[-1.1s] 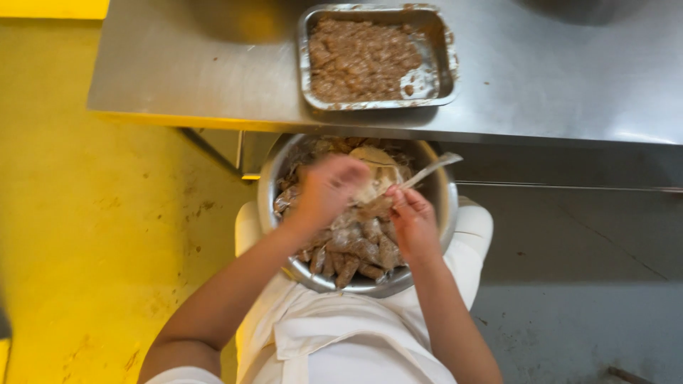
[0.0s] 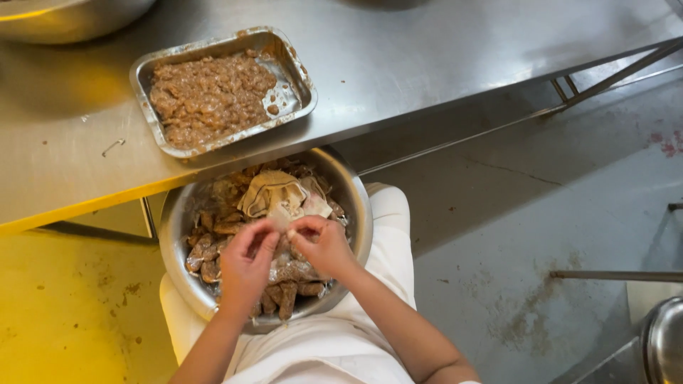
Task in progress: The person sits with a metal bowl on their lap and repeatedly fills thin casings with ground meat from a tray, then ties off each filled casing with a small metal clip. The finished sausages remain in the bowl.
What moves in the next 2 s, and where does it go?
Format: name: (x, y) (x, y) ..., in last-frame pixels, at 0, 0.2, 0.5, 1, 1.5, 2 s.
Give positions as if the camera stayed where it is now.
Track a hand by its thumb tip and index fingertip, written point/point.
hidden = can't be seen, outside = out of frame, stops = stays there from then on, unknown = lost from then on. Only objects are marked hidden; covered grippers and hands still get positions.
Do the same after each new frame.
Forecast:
thin translucent sausage casing: (282, 226) (283, 236) (279, 249) (293, 261) (315, 237) (331, 208)
bunch of pale beige casings: (282, 195) (282, 195) (282, 195) (282, 195) (290, 219) (301, 199)
left hand: (278, 243)/(283, 233) (280, 243)/(281, 237) (280, 256)/(279, 251) (293, 265)/(293, 260) (302, 235)/(296, 220) (314, 188)/(307, 173)
right hand: (289, 238)/(287, 237) (286, 237)/(284, 234) (283, 249)/(282, 239) (293, 262)/(288, 258) (319, 235)/(314, 235) (341, 208)/(334, 209)

